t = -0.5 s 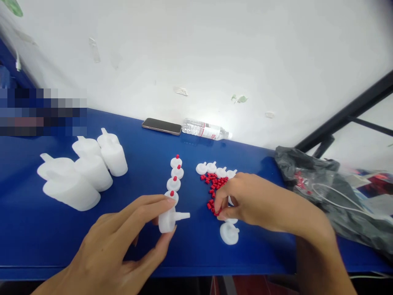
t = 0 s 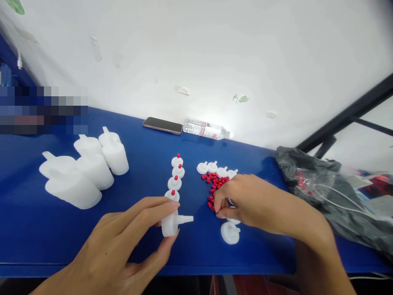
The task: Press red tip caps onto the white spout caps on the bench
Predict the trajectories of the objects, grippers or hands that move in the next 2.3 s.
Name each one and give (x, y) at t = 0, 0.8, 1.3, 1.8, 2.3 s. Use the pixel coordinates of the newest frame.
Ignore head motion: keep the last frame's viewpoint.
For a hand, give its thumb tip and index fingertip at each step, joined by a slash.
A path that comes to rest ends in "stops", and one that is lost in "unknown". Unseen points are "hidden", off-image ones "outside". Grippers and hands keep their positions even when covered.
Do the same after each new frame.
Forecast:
white spout cap: (173, 222) (167, 210) (164, 208) (161, 213) (193, 224)
small red tip cap: hidden (185, 200) (182, 197) (178, 206) hidden
left hand: (161, 230)/(173, 206) (165, 216)/(170, 197) (164, 214)/(165, 192) (154, 225)/(164, 197) (151, 212)/(170, 197)
right hand: (224, 212)/(218, 219) (174, 207)/(177, 204) (176, 200)/(176, 203) (179, 200)/(180, 215) (187, 223)/(211, 228)

